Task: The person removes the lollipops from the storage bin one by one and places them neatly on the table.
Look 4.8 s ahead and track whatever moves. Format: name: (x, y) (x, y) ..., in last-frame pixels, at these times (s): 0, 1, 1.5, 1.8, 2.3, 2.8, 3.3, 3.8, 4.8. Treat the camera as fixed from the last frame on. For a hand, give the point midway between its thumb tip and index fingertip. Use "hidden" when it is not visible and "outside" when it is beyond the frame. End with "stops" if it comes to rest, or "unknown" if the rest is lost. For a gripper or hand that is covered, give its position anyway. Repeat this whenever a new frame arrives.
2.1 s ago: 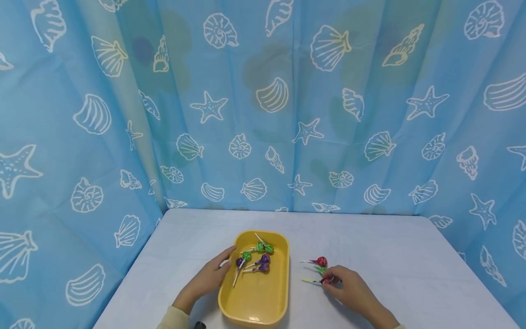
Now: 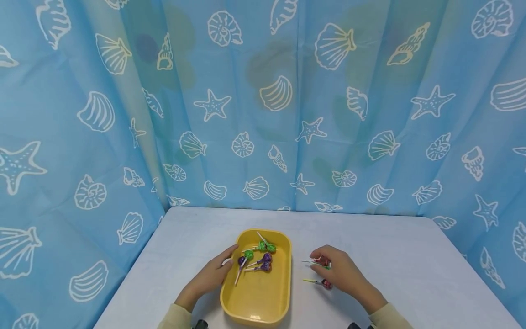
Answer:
purple lollipop: (264, 267) (264, 267) (264, 267) (264, 267) (264, 267) (263, 266) (264, 268) (265, 266) (270, 258)
right hand: (312, 259) (293, 247) (285, 248) (277, 253) (270, 262) (269, 264) (270, 267) (268, 264) (273, 255)

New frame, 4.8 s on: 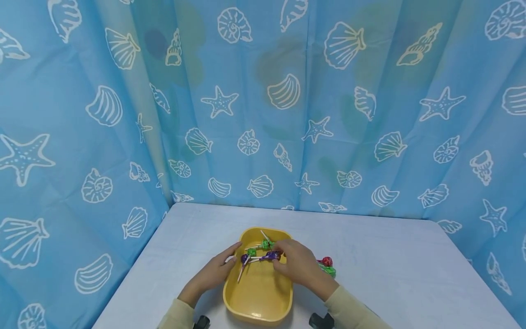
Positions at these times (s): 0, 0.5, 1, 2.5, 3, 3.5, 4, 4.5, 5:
purple lollipop: (274, 257) (286, 252) (304, 252) (325, 267) (327, 278) (327, 288) (329, 290) (328, 290) hidden
right hand: (276, 254) (290, 250) (306, 250) (327, 265) (329, 276) (330, 286) (330, 287) (330, 280) (309, 264)

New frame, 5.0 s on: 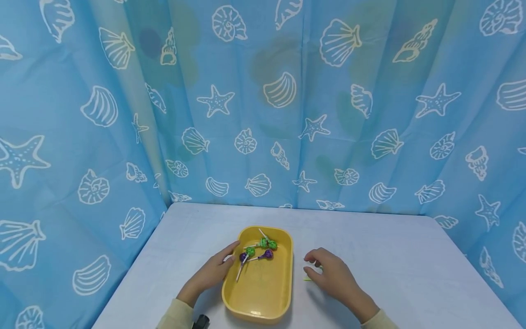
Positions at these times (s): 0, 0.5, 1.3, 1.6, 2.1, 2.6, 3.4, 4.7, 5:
purple lollipop: (267, 254) (267, 254) (267, 254) (266, 255) (266, 256) (265, 258) (268, 256) (281, 253) (288, 255)
right hand: (307, 261) (286, 254) (270, 254) (269, 255) (269, 253) (269, 253) (270, 254) (284, 251) (289, 252)

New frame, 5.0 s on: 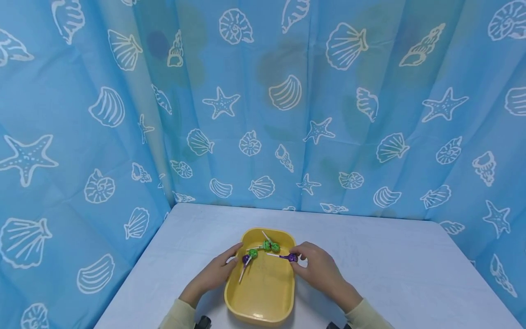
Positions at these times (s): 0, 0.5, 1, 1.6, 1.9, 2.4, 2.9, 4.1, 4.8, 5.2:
purple lollipop: (291, 258) (301, 262) (310, 270) (316, 275) (321, 277) (329, 286) (332, 294) (333, 303) stops
right hand: (292, 255) (302, 260) (309, 267) (315, 272) (321, 275) (328, 281) (331, 291) (334, 301) (331, 290) (324, 279)

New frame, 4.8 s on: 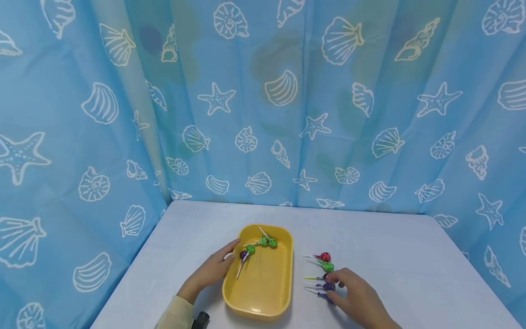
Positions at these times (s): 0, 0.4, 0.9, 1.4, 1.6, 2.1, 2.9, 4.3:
right hand: (328, 284) (320, 274) (305, 260) (291, 250) (286, 248) (276, 244) (278, 243) (275, 247)

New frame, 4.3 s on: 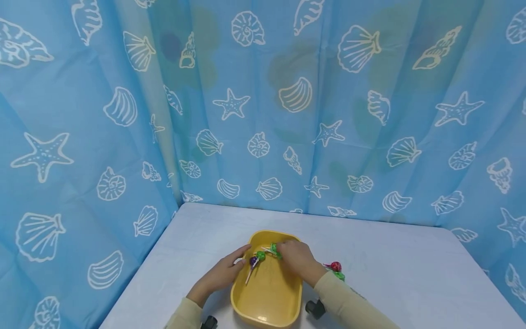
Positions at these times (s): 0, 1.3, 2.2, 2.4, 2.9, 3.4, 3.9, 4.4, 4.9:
green lollipop: (279, 255) (285, 253) (302, 254) (309, 256) (328, 261) (343, 265) (357, 269) (366, 272) (368, 277)
right hand: (284, 254) (286, 253) (303, 252) (310, 252) (329, 257) (343, 262) (356, 265) (365, 270) (367, 274)

